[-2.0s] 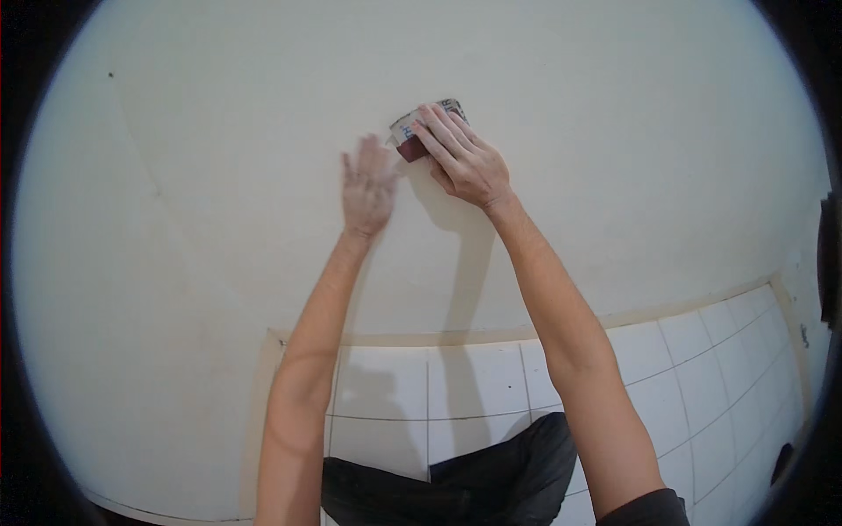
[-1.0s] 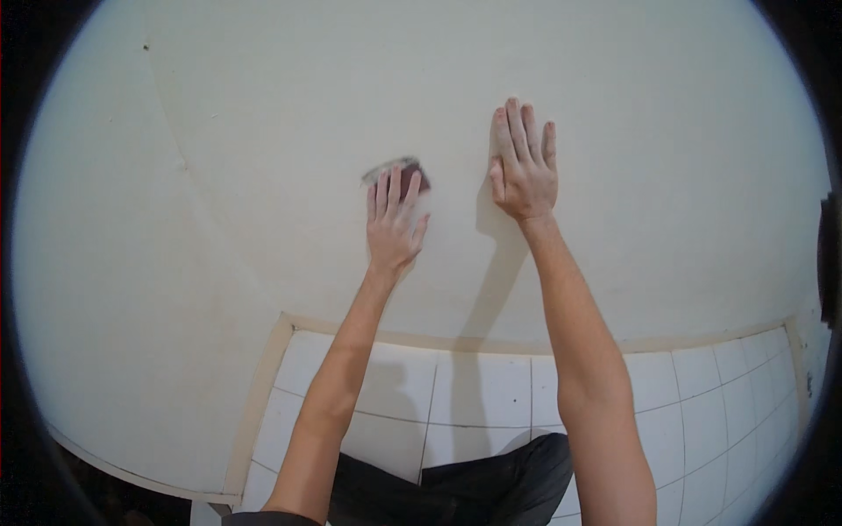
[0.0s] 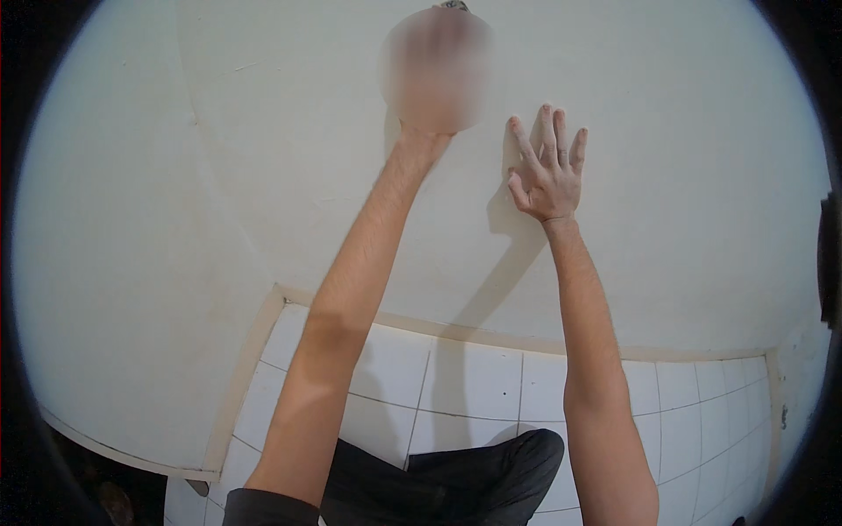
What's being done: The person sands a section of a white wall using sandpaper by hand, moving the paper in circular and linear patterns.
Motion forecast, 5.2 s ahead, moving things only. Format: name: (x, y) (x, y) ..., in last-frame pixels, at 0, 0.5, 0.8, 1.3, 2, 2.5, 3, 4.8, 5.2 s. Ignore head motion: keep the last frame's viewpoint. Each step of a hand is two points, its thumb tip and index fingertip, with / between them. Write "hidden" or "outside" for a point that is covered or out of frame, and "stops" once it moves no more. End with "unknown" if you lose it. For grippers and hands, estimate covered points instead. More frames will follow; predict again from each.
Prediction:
folded maroon sandpaper: (442, 21) (424, 227) (438, 55) (430, 201) (441, 179) (451, 27) (422, 155) (427, 205) (415, 70)
left hand: (475, 72)/(464, 24) (444, 254)/(438, 223) (474, 91)/(460, 44) (452, 234)/(450, 197) (457, 211)/(461, 173) (478, 62)/(476, 14) (434, 187)/(440, 150) (451, 226)/(443, 187) (444, 99)/(423, 55)

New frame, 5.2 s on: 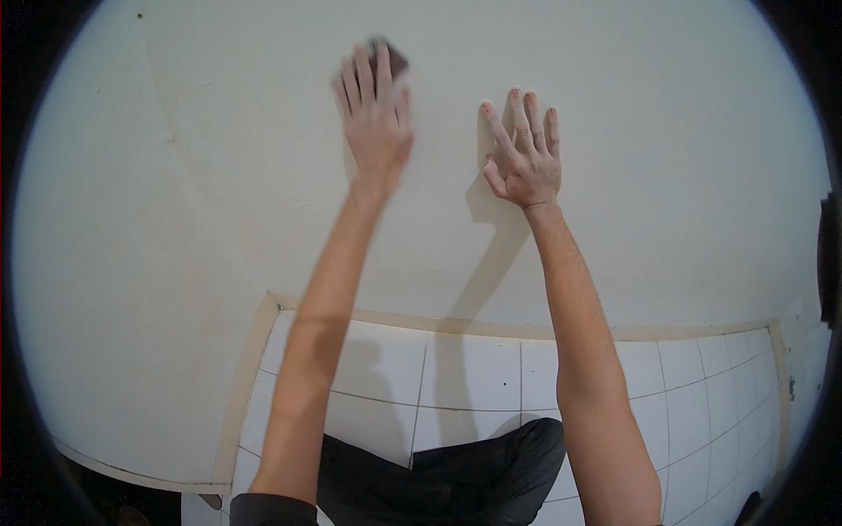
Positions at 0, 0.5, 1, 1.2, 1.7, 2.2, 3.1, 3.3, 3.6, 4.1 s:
folded maroon sandpaper: (372, 67) (401, 199) (357, 26) (374, 112) (396, 172) (379, 66) (372, 32) (398, 167) (400, 147) (396, 75)
left hand: (404, 93)/(379, 51) (428, 218)/(411, 180) (397, 60)/(370, 14) (414, 145)/(385, 101) (419, 199)/(403, 158) (423, 100)/(381, 52) (416, 66)/(379, 17) (426, 198)/(401, 153) (420, 173)/(405, 127) (427, 109)/(405, 59)

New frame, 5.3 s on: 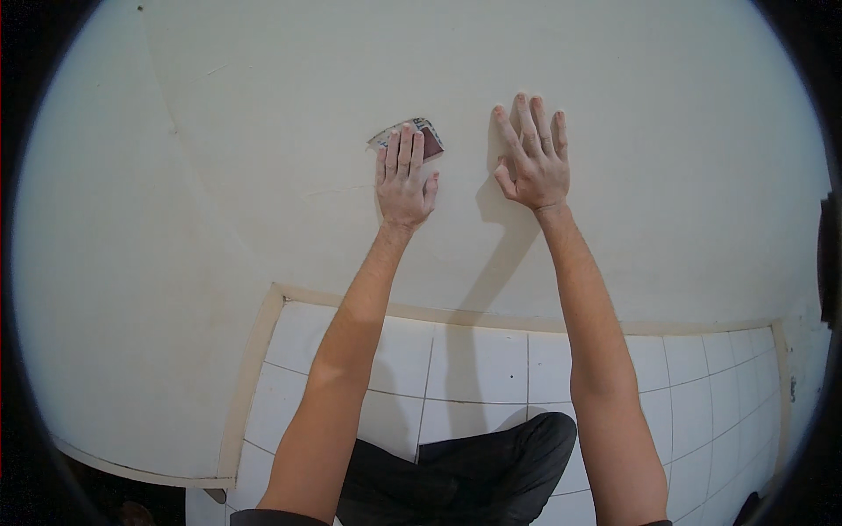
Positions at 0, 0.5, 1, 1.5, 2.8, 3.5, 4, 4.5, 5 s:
folded maroon sandpaper: (408, 142) (410, 143) (411, 143) (413, 146) (388, 14) outside (434, 57) (487, 82) (532, 44)
left hand: (434, 172)/(417, 132) (436, 174)/(420, 134) (436, 175)/(421, 134) (438, 177)/(423, 137) (410, 42)/(407, 6) (450, 21)/outside (443, 91)/(462, 54) (444, 106)/(433, 60) (422, 115)/(415, 76)
right hand: (509, 160)/(497, 107) (509, 162)/(499, 108) (510, 162)/(498, 109) (511, 163)/(500, 111) (505, 165)/(496, 114) (505, 163)/(496, 112) (508, 158)/(504, 108) (489, 151)/(467, 106) (532, 93)/(520, 43)

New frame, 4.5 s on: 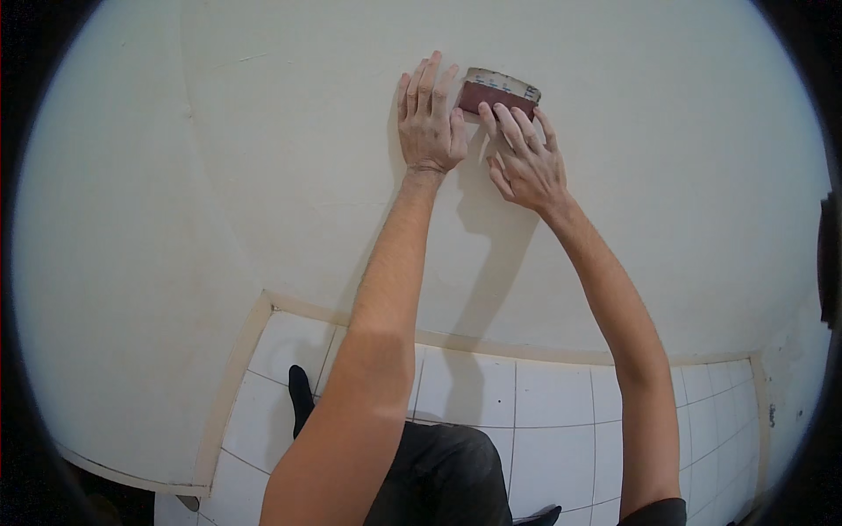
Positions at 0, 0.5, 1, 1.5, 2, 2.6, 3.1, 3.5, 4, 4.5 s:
folded maroon sandpaper: (499, 96) (542, 66) (523, 86) (477, 191) (526, 86) (525, 110) (502, 96) (494, 201) (510, 89) (568, 60)
left hand: (458, 112)/(456, 68) (434, 120)/(435, 82) (432, 137)/(429, 99) (442, 316)/(437, 285) (451, 339)/(432, 309) (457, 359)/(458, 327) (458, 364)/(463, 333) (446, 321)/(449, 291) (399, 121)/(384, 87) (425, 136)/(438, 95)
right hand: (493, 161)/(479, 114) (537, 110)/(533, 63) (519, 130)/(514, 80) (485, 225)/(466, 187) (524, 128)/(515, 85) (525, 154)/(509, 110) (520, 142)/(487, 103) (521, 218)/(485, 194) (512, 136)/(499, 93) (550, 98)/(554, 53)

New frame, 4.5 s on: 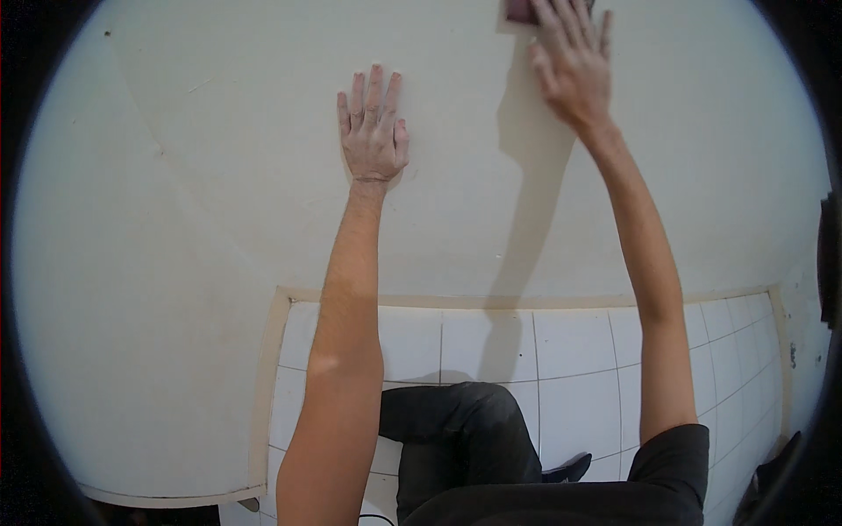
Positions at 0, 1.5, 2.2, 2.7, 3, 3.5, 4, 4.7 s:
folded maroon sandpaper: (543, 8) (503, 23) (470, 33) outside (484, 196) (460, 148) (496, 78) (464, 195)
right hand: (528, 55)/(523, 1) (513, 66)/(494, 18) (480, 102)/(443, 60) (453, 59)/(412, 22) (520, 207)/(478, 204) (494, 177)/(452, 160) (504, 125)/(475, 86) (497, 211)/(455, 195)

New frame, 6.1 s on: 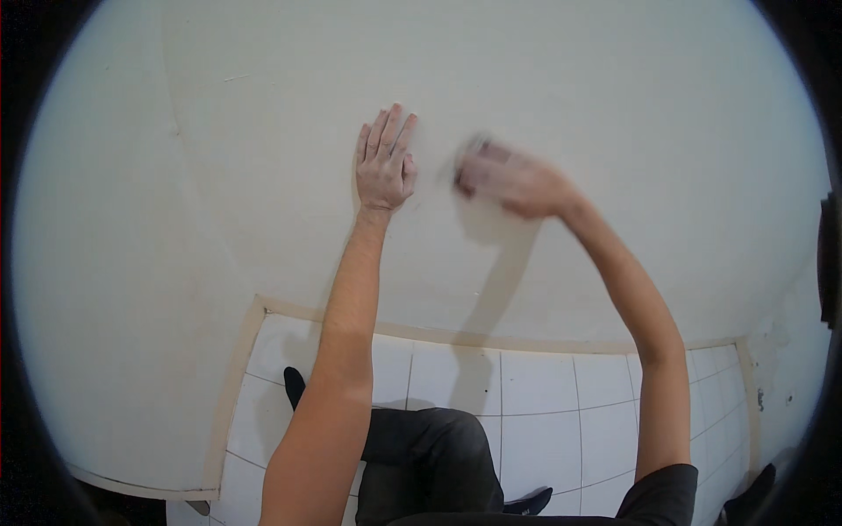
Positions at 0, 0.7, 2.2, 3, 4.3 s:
folded maroon sandpaper: (478, 166) (528, 73) (552, 89) (536, 85) (502, 27)
right hand: (504, 216)/(475, 195) (501, 140)/(489, 92) (538, 129)/(547, 85) (537, 119)/(547, 75) (505, 74)/(491, 30)

